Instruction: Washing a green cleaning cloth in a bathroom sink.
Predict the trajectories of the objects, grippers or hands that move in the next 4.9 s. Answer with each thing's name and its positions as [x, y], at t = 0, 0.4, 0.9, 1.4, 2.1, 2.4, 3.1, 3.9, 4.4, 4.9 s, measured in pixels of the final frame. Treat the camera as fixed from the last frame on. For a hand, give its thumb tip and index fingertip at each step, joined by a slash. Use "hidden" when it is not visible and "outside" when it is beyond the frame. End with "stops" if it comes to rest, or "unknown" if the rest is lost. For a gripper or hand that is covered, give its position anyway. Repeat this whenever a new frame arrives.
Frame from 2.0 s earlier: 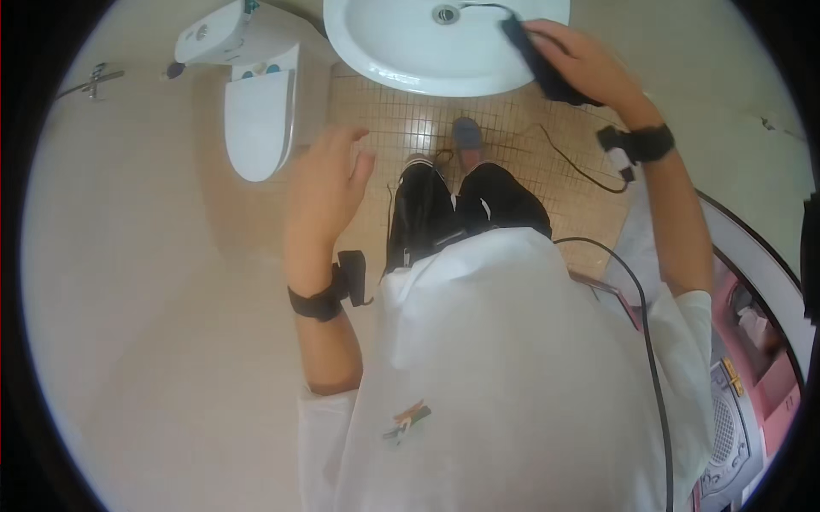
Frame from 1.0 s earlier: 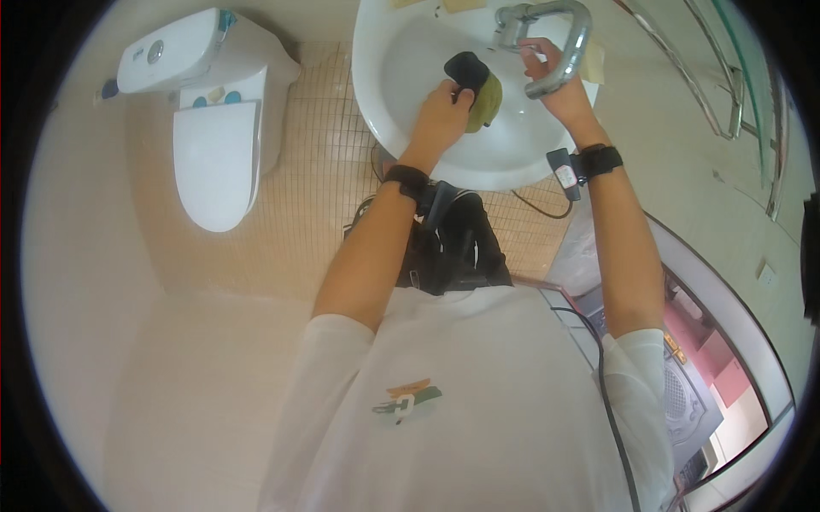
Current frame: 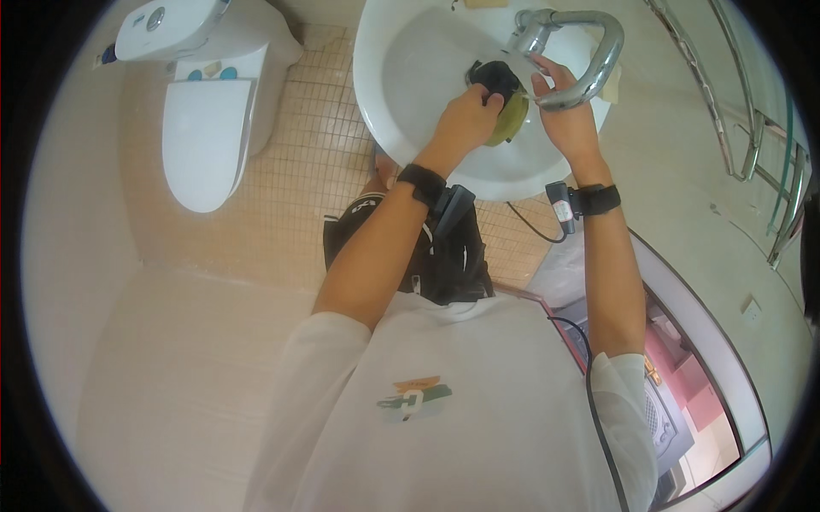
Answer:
green and black cleaning cloth: [504, 100] [487, 96] [475, 111] [474, 127] [453, 122] [454, 117] [423, 81] [445, 86] stops
left hand: [500, 96]/[487, 98] [482, 93]/[473, 96] [476, 110]/[463, 117] [472, 129]/[459, 132] [449, 118]/[441, 125] [451, 115]/[442, 120] [473, 90]/[460, 83] [508, 72]/[507, 95] [511, 72]/[510, 98] [516, 79]/[509, 105]
right hand: [535, 77]/[534, 57] [526, 90]/[531, 89] [477, 56]/[485, 91] [469, 62]/[467, 73] [493, 72]/[474, 68] [508, 72]/[479, 80] [509, 128]/[489, 96] [503, 132]/[497, 111] [498, 136]/[494, 110] [499, 145]/[496, 121]

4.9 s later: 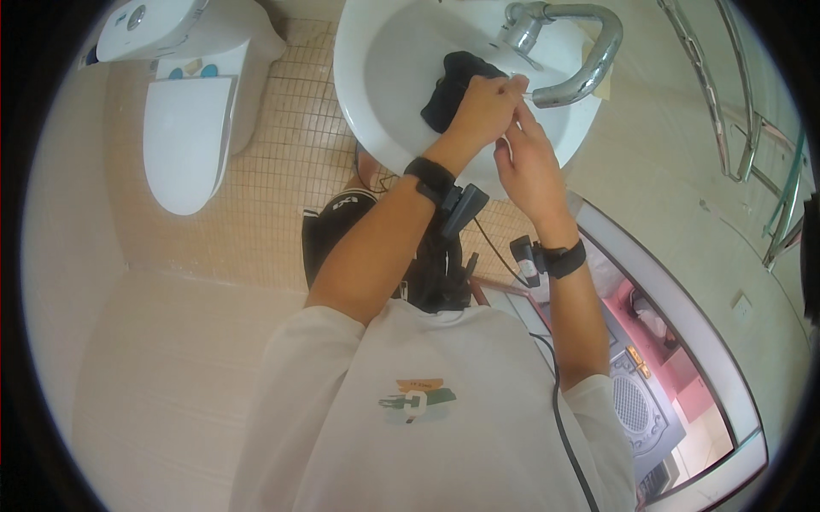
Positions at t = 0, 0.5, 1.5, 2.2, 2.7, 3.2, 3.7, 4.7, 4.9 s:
green and black cleaning cloth: [451, 86] [451, 86] [470, 84] [475, 100] [498, 120] [534, 128] [504, 141] [565, 143] [584, 146]
left hand: [523, 79]/[514, 105] [519, 77]/[513, 103] [532, 107]/[529, 94] [499, 138]/[495, 138] [463, 96]/[462, 94] [496, 102]/[505, 91] [524, 94]/[524, 90] [530, 108]/[528, 98] [522, 105]/[526, 95]
right hand: [503, 147]/[501, 122] [506, 143]/[500, 118] [538, 182]/[539, 156] [517, 120]/[507, 127] [529, 127]/[530, 128] [566, 127]/[565, 124] [517, 125]/[518, 118] [618, 145]/[612, 159] [648, 158]/[637, 172]

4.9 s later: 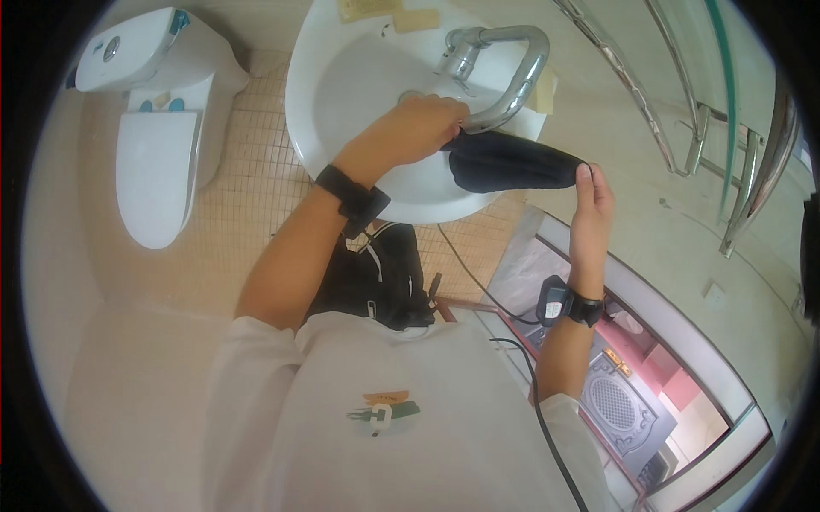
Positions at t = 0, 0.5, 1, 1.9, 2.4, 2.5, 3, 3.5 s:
green and black cleaning cloth: [510, 163] [495, 145] [479, 158] [452, 141] [420, 104] [427, 103] [400, 103] [391, 101]
left hand: [456, 130]/[459, 120] [439, 108]/[435, 109] [438, 100]/[434, 108] [421, 80]/[420, 91] [379, 55]/[385, 68] [380, 64]/[385, 77] [327, 63]/[334, 70] [312, 82]/[317, 80]
right hand: [581, 165]/[572, 179] [570, 163]/[562, 174] [539, 187]/[537, 195] [506, 164]/[511, 177] [467, 127]/[466, 121] [466, 129]/[466, 119] [451, 94]/[466, 103] [445, 89]/[439, 97]

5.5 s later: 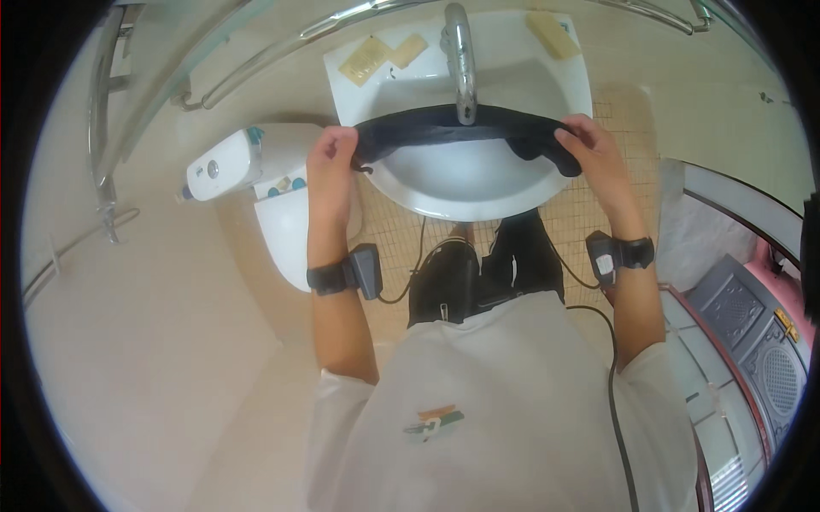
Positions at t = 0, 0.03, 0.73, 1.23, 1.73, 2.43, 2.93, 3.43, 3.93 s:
green and black cleaning cloth: [464, 129] [460, 129] [400, 125] [491, 100] [554, 125] [467, 121] [409, 132] [383, 134] [412, 128]
left hand: [353, 128]/[361, 134] [346, 133]/[354, 138] [307, 148]/[316, 149] [372, 101]/[378, 108] [462, 103]/[463, 109] [378, 122]/[387, 127] [342, 151]/[349, 156] [310, 157]/[321, 163] [321, 154]/[330, 159]
right hand: [562, 133]/[561, 125] [555, 133]/[553, 125] [469, 111]/[467, 111] [570, 104]/[558, 100] [617, 125]/[602, 115] [532, 125]/[520, 113] [466, 100]/[461, 95] [458, 111]/[446, 105] [504, 97]/[496, 99]

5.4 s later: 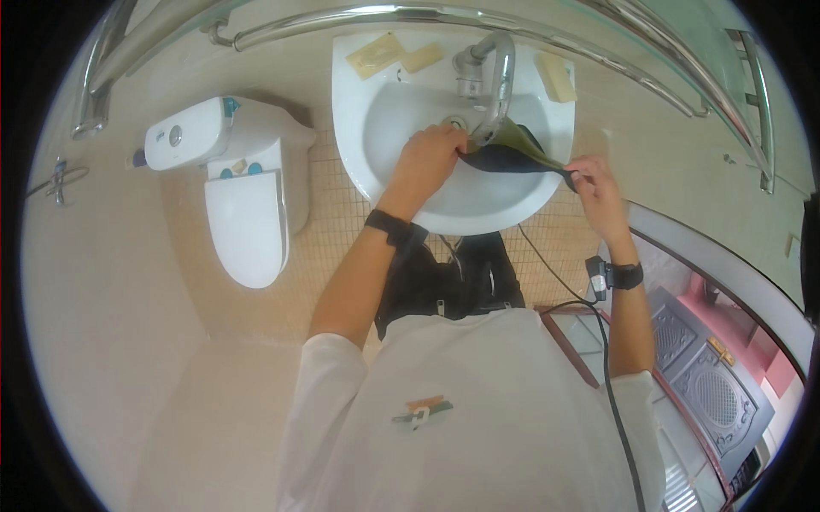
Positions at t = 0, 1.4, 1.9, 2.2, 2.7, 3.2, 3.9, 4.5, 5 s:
green and black cleaning cloth: [510, 150] [428, 175] [426, 176] [428, 176] [426, 180] [437, 160] [494, 165] [499, 159] [474, 152]
left hand: [453, 152]/[459, 146] [388, 224]/[387, 213] [389, 228]/[388, 216] [387, 226]/[387, 216] [381, 217]/[381, 208] [387, 206]/[387, 195] [484, 172]/[470, 116] [479, 179]/[470, 144] [472, 172]/[464, 133]
right hand: [577, 176]/[570, 169] [457, 143]/[456, 127] [460, 153]/[457, 133] [460, 150]/[460, 130] [455, 202]/[465, 168] [488, 159]/[486, 137] [504, 190]/[494, 146] [533, 173]/[520, 144] [481, 178]/[481, 144]

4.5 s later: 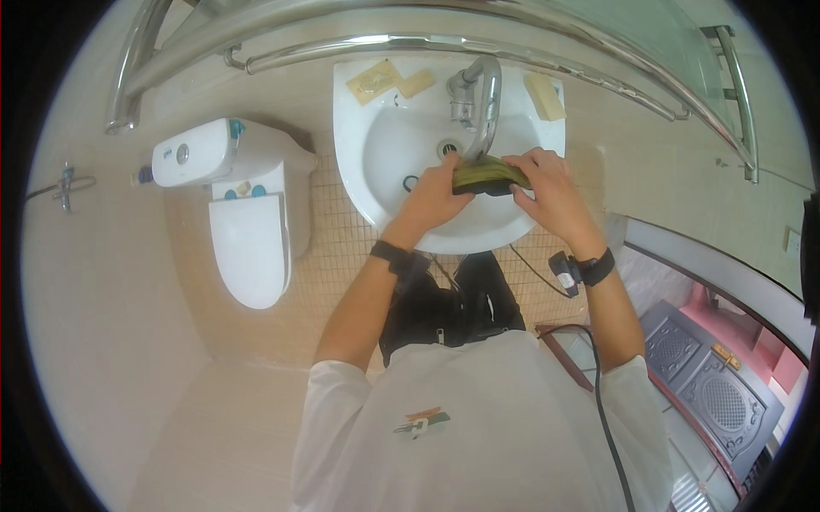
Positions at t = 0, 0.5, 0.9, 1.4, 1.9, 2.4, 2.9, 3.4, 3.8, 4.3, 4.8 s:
green and black cleaning cloth: [489, 177] [465, 171] [480, 173] [482, 166] [454, 170] [456, 166] [463, 165] [475, 165] [493, 174] [490, 186] [484, 173]
left hand: [471, 197]/[462, 164] [464, 190]/[455, 153] [466, 201]/[456, 171] [471, 171]/[470, 146] [437, 159]/[449, 149] [436, 147]/[448, 143] [441, 134]/[459, 140] [442, 143]/[457, 146] [460, 151]/[482, 160] [496, 167]/[506, 177] [478, 190]/[470, 170]
right hand: [522, 188]/[508, 161] [473, 196]/[472, 163] [500, 174]/[497, 157] [496, 182]/[503, 167] [449, 201]/[455, 173] [452, 189]/[450, 182] [453, 193]/[452, 174] [479, 187]/[473, 168] [506, 183]/[501, 162] [494, 162]/[477, 153] [487, 179]/[480, 166]

